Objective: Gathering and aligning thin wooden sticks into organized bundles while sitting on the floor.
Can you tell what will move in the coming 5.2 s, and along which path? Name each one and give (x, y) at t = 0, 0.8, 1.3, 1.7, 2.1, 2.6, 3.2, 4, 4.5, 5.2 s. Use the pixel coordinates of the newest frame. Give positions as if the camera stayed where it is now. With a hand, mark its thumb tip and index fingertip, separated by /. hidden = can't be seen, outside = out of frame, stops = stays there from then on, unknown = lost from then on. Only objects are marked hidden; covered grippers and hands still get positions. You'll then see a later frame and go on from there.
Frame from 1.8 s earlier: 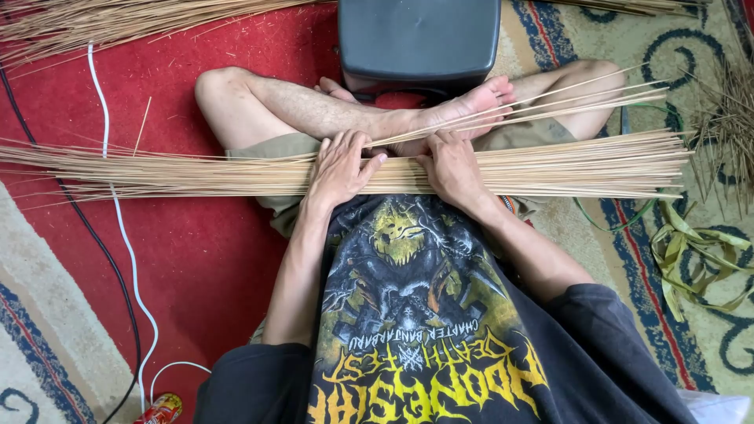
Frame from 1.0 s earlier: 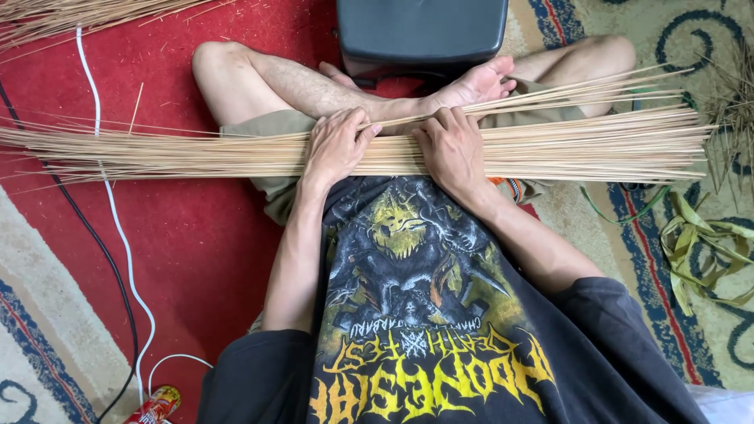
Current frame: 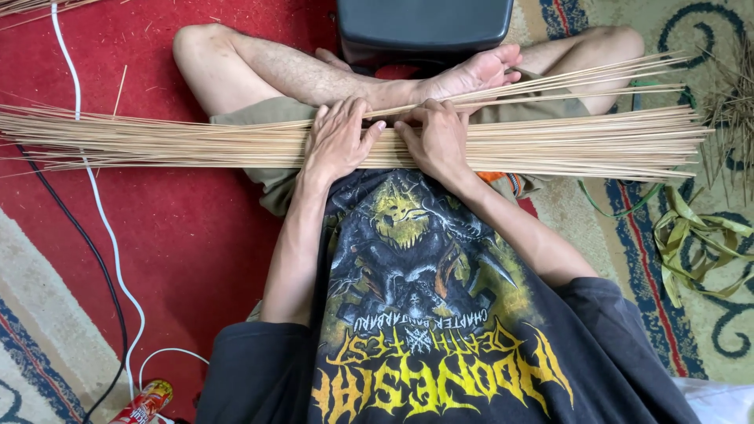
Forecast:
left hand: (380, 123)/(366, 116) (390, 131)/(363, 114) (381, 151)/(370, 112) (390, 154)/(370, 109) (385, 131)/(364, 112) (384, 134)/(367, 113) (383, 137)/(366, 118) (375, 124)/(365, 120) (383, 134)/(368, 122) (384, 134)/(368, 127)
right hand: (398, 128)/(404, 127) (508, 57)/(501, 59) (368, 138)/(370, 129) (380, 108)/(377, 115) (534, 33)/(562, 19) (446, 127)/(442, 122) (435, 123)/(435, 120) (422, 136)/(429, 137) (423, 136)/(428, 135) (423, 130)/(428, 129)

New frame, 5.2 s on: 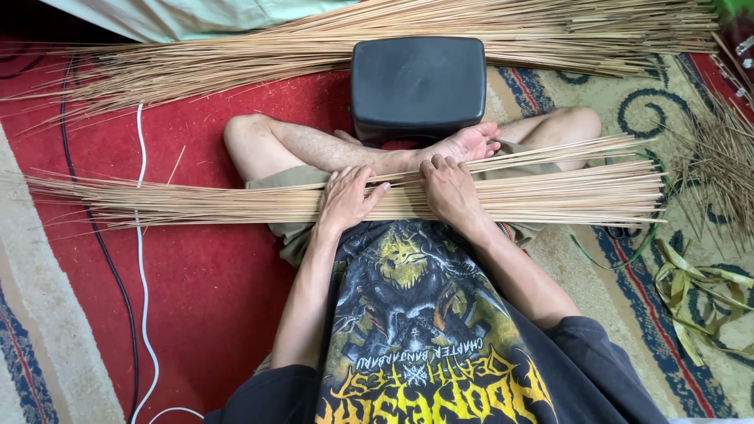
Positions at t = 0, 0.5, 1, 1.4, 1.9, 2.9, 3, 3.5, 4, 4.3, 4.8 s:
left hand: (387, 186)/(373, 180) (387, 185)/(373, 179) (385, 181)/(373, 180) (383, 177)/(369, 181) (383, 177)/(369, 163) (384, 175)/(367, 180) (385, 175)/(368, 180) (383, 173)/(366, 177) (381, 173)/(363, 161) (384, 175)/(364, 168) (384, 173)/(363, 176)

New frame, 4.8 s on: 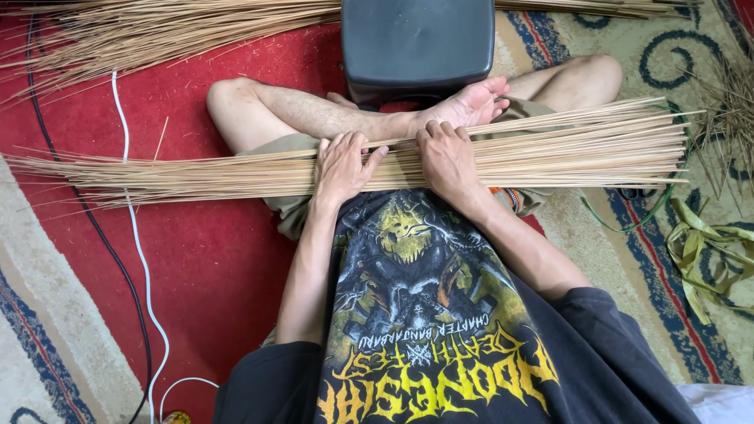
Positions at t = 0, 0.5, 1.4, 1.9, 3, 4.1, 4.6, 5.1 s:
left hand: (385, 149)/(363, 152) (386, 150)/(363, 154) (385, 151)/(362, 142) (385, 151)/(363, 150) (385, 147)/(365, 143) (384, 153)/(367, 138) stops

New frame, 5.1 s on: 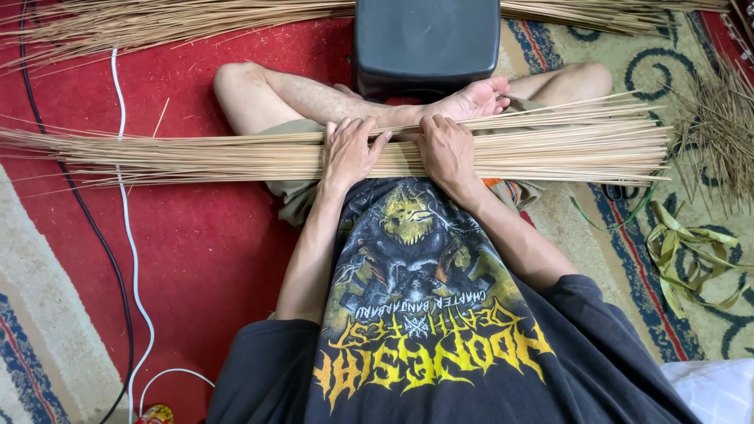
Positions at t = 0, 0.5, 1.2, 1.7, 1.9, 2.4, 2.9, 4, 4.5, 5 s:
left hand: (388, 133)/(374, 131) (387, 134)/(367, 118) (388, 142)/(370, 136) (383, 138)/(367, 136) (381, 135)/(366, 134) (380, 135)/(365, 132) (384, 139)/(365, 126) (384, 139)/(366, 134) (383, 135)/(368, 132) (384, 138)/(367, 121)

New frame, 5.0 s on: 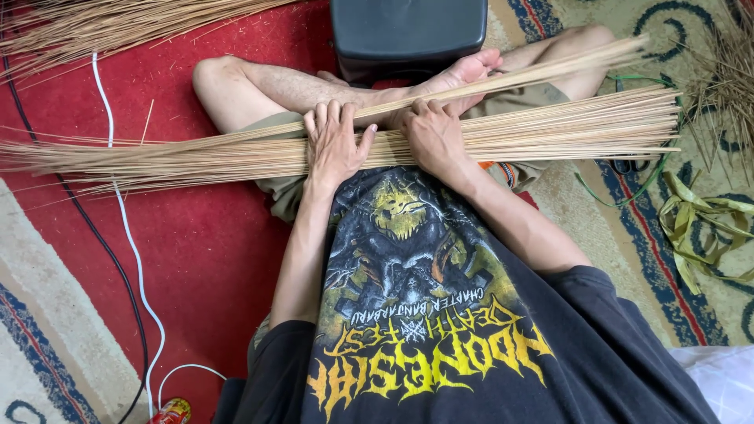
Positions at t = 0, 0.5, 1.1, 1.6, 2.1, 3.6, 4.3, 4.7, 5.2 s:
left hand: (374, 128)/(355, 111) (376, 128)/(355, 127) (376, 129)/(355, 130) (374, 128)/(354, 131) (373, 123)/(355, 126) (377, 122)/(356, 126) (376, 124)/(357, 125) (374, 123)/(357, 126) (381, 126)/(356, 118)

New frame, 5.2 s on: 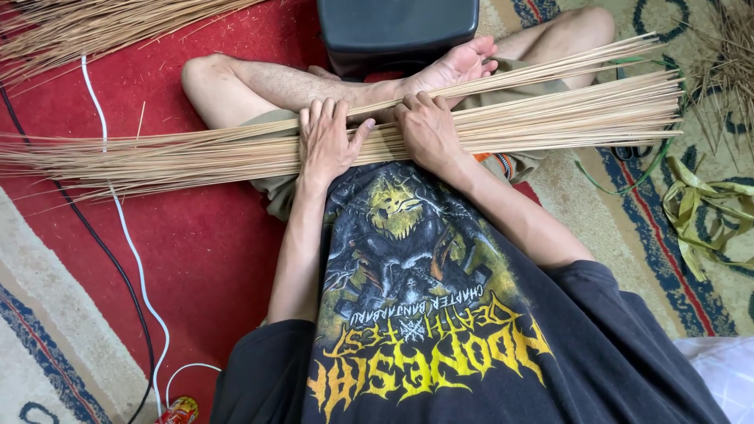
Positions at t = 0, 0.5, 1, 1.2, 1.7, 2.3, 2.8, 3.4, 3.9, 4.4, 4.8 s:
right hand: (396, 121)/(401, 119) (395, 116)/(401, 115) (400, 115)/(399, 112) (401, 114)/(400, 111) (395, 114)/(401, 115) (395, 122)/(400, 118) (395, 124)/(400, 114) (396, 115)/(399, 110) (394, 112)/(400, 103) (388, 114)/(399, 121) (396, 124)/(404, 120)

